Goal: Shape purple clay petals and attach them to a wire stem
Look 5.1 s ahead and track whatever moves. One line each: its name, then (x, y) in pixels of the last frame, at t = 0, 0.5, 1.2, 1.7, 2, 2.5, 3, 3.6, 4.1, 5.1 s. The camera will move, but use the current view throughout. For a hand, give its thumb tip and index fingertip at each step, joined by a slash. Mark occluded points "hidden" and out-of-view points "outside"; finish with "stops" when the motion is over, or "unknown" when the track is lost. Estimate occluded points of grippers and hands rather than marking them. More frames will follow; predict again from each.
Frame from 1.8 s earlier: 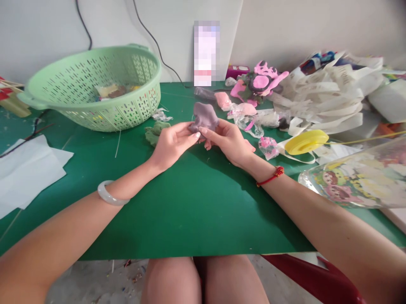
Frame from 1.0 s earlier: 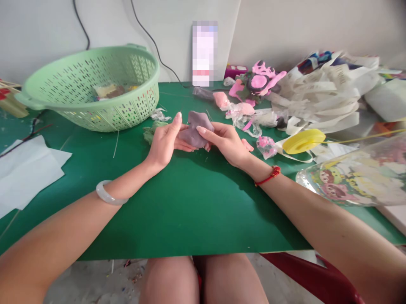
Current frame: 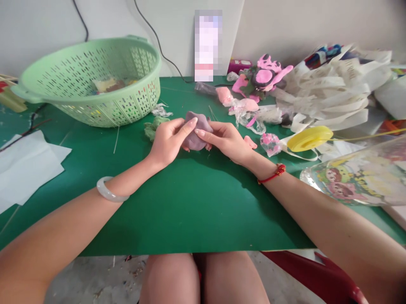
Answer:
purple clay petal: (197, 130) (203, 118) (209, 110) (206, 112) (198, 121) (200, 123) (197, 126) (196, 129) (197, 132) (198, 136)
left hand: (201, 116)/(189, 139) (186, 106)/(196, 118) (204, 138)/(202, 99) (208, 128)/(208, 112) (205, 126)/(201, 126) (203, 122)/(202, 129) (202, 118)/(193, 135) (188, 110)/(198, 112) (199, 121)/(188, 138) (206, 128)/(194, 133)
right hand: (195, 131)/(204, 141) (207, 114)/(213, 128) (214, 108)/(211, 117) (206, 118)/(208, 126) (198, 130)/(204, 135) (201, 121)/(202, 129) (198, 128)/(200, 135) (197, 127)/(202, 136) (198, 127)/(203, 137) (199, 127)/(196, 122)

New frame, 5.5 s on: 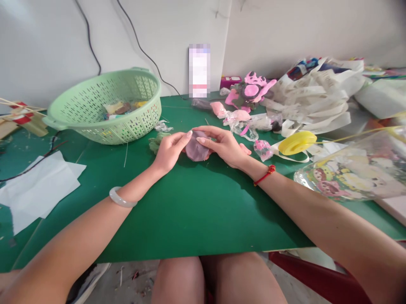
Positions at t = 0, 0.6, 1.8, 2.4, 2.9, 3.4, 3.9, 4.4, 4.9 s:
purple clay petal: (197, 147) (195, 148) (195, 146) (195, 145) (192, 142) (194, 138) (193, 138) (197, 143) (200, 142)
left hand: (197, 132)/(191, 146) (198, 136)/(194, 138) (194, 130)/(193, 134) (194, 133)/(190, 136) (194, 131)/(194, 135) (193, 130)/(189, 131) (194, 130)/(188, 132) (198, 136)/(194, 136) (198, 134)/(194, 136)
right hand: (197, 139)/(192, 130) (195, 143)/(196, 139) (200, 135)/(202, 141) (200, 133)/(202, 140) (199, 135)/(202, 136) (201, 133)/(204, 137) (196, 139)/(193, 128) (195, 138)/(211, 147) (201, 129)/(210, 147)

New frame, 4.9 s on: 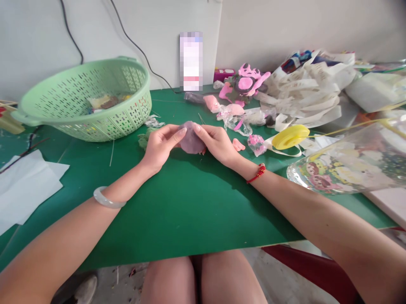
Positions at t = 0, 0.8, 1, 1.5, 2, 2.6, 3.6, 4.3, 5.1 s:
purple clay petal: (192, 139) (185, 129) (186, 131) (189, 130) (189, 131) (188, 130) (189, 135) (184, 141) (185, 129)
left hand: (189, 129)/(186, 132) (182, 123)/(179, 127) (184, 125)/(179, 128) (183, 125)/(181, 126) (190, 131)/(184, 128) (183, 126)/(180, 124) (186, 130)/(184, 135) (182, 128)/(179, 131) (190, 136)/(179, 113)
right hand: (192, 124)/(202, 144) (190, 129)/(194, 133) (192, 128)/(198, 137) (198, 117)/(204, 134) (191, 127)/(198, 132) (188, 132)/(196, 133) (186, 125)/(197, 129) (186, 126)/(189, 130) (194, 117)/(196, 122)

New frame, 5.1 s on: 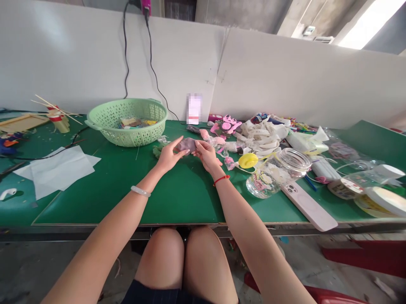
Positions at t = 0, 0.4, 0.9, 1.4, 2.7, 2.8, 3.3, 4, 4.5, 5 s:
purple clay petal: (187, 146) (187, 149) (191, 154) (204, 170) (198, 181) (199, 183) (196, 185) (193, 185) (194, 180) (191, 188)
left hand: (189, 151)/(184, 137) (187, 149)/(184, 139) (192, 153)/(188, 142) (206, 152)/(203, 154) (204, 169)/(197, 174) (206, 172)/(198, 173) (201, 166)/(195, 173) (191, 158)/(195, 167) (177, 153)/(189, 156) (196, 170)/(195, 170)
right hand: (193, 140)/(194, 143) (192, 142)/(190, 145) (196, 146)/(194, 148) (215, 162)/(213, 165) (208, 174)/(198, 176) (207, 175)/(196, 177) (207, 176)/(203, 183) (207, 179)/(198, 194) (216, 174)/(204, 195) (201, 184)/(195, 188)

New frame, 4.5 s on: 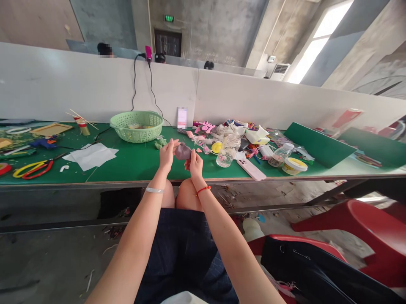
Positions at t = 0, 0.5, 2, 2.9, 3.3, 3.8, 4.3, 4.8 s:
left hand: (173, 137)/(180, 141) (184, 147)/(183, 149) (181, 149)/(183, 150) (181, 155)/(185, 155) (182, 157)/(182, 160) (178, 156)/(178, 159) (178, 155)/(179, 156) (179, 154)/(179, 156)
right hand: (193, 146)/(189, 160) (186, 150)/(184, 158) (189, 149)/(186, 155) (184, 147)/(184, 156) (184, 149)/(184, 155) (180, 152)/(181, 153) (182, 150)/(182, 153) (185, 150)/(182, 153)

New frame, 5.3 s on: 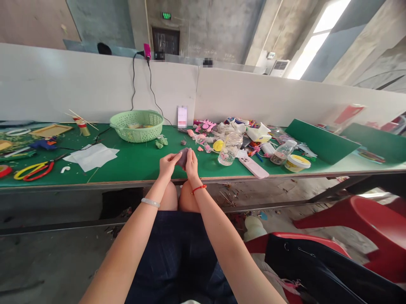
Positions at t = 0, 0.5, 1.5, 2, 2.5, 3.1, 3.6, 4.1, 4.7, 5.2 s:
purple clay petal: (183, 158) (179, 159) (179, 160) (182, 148) (183, 148) (187, 151) (187, 152) (186, 152) (184, 149) (190, 149)
left hand: (183, 152)/(181, 155) (181, 149)/(180, 157) (179, 146)/(180, 154) (184, 131)/(184, 139) (182, 134)/(183, 142) (189, 141)/(185, 150) (186, 144)/(189, 143) (183, 142)/(185, 147) (181, 141)/(183, 144) (185, 145)/(189, 145)
right hand: (189, 147)/(184, 155) (181, 149)/(179, 153) (182, 148)/(184, 152) (183, 136)/(186, 139) (184, 140)/(185, 146) (194, 141)/(192, 148) (192, 142)/(191, 151) (191, 142)/(189, 146) (184, 143)/(185, 139) (188, 145)/(188, 143)

